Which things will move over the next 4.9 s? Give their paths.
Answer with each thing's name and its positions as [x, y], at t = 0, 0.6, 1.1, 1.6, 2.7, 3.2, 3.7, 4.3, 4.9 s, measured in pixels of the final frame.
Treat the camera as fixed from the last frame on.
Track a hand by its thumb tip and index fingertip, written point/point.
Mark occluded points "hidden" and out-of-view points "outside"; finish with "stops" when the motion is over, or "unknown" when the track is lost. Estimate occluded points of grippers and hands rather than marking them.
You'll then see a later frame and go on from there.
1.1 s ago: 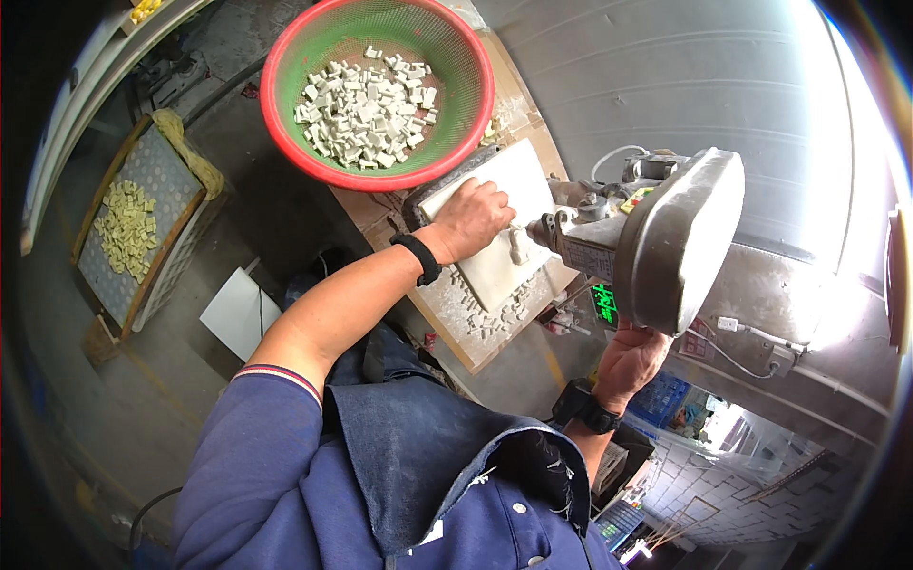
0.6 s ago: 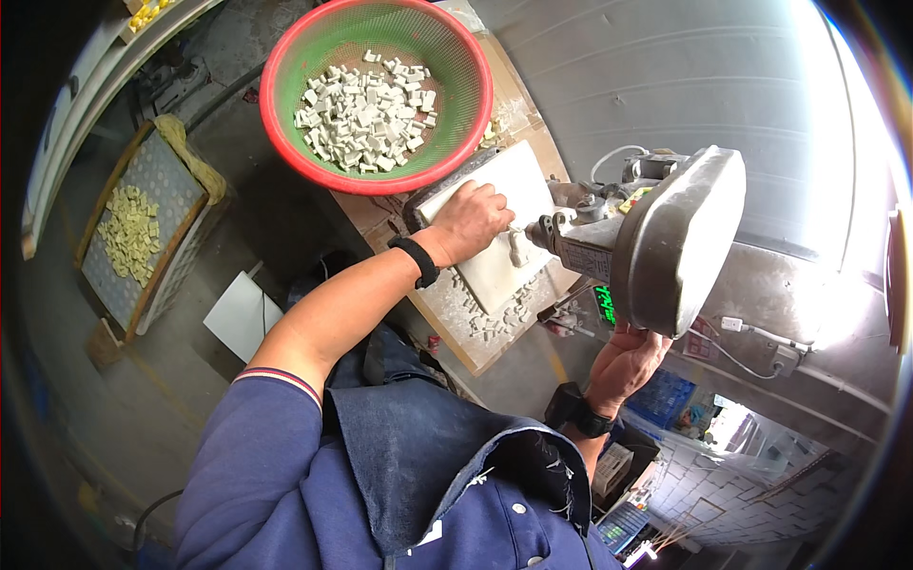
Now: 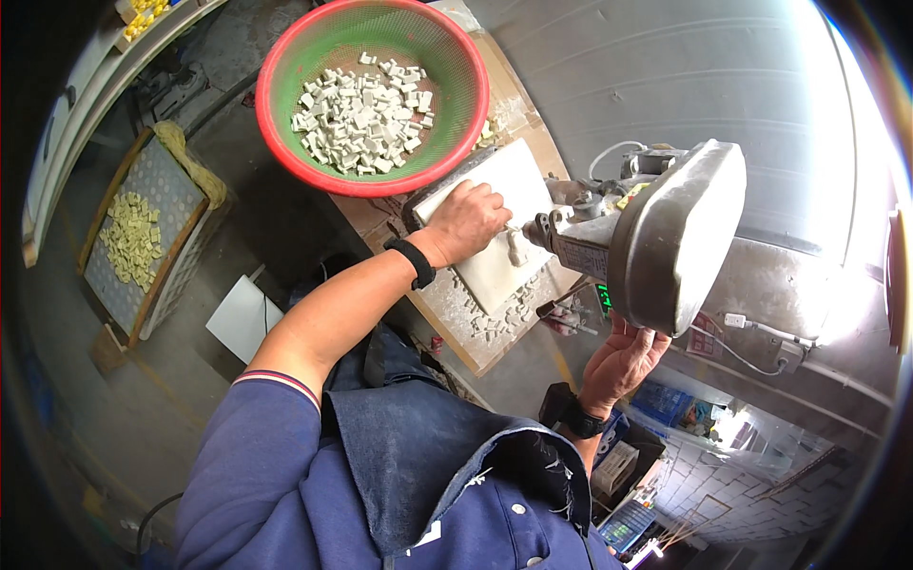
drill press feed lever with black knobs: [559, 302] [562, 297] [566, 291] [562, 291] [558, 282] [559, 280] [564, 281] [566, 284] [563, 291]
right hand: [653, 328]/[658, 315] [643, 329]/[647, 322] [631, 334]/[631, 329] [633, 335]/[633, 329] [617, 340]/[623, 330] [611, 339]/[617, 333] [608, 339]/[615, 333] [607, 339]/[618, 332] [626, 331]/[631, 328]

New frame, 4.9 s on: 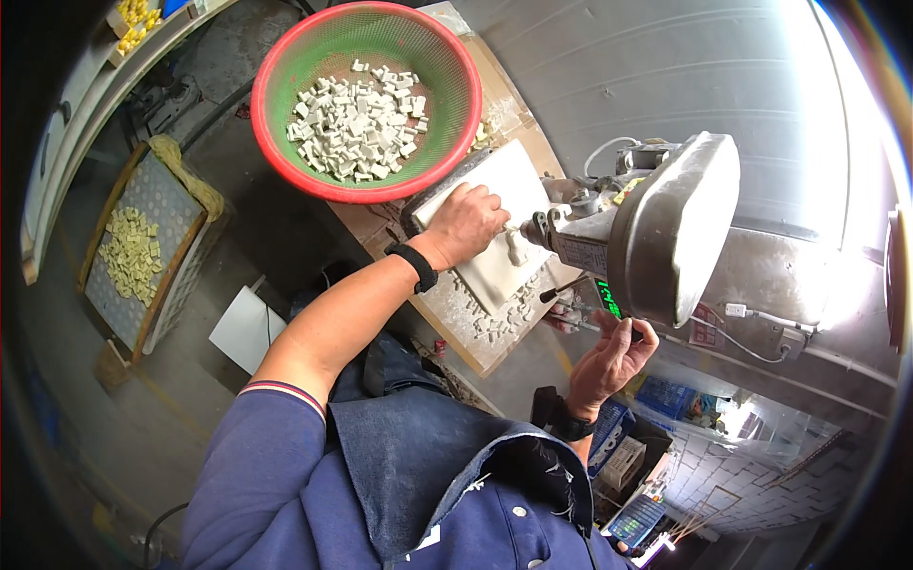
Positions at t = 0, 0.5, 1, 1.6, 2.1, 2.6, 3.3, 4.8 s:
drill press feed lever with black knobs: [564, 288] [563, 294] [563, 303] [566, 306] [569, 312] [579, 311] stops
small white ceramic piece: [508, 228] [507, 228] [508, 227] [501, 227] [390, 170] hidden hidden hidden
left hand: [498, 223]/[499, 222] [495, 225]/[500, 222] [496, 224]/[500, 221] [486, 224]/[488, 222] [404, 179]/[403, 178] [317, 239]/[316, 227] [245, 323]/[238, 311] [449, 323]/[449, 310]
right hand: [627, 324]/[632, 321] [641, 317]/[649, 314] [655, 306]/[668, 291] [652, 297]/[668, 279] [638, 298]/[652, 282] [598, 305]/[602, 294] [476, 290]/[497, 281] [502, 346]/[497, 339]

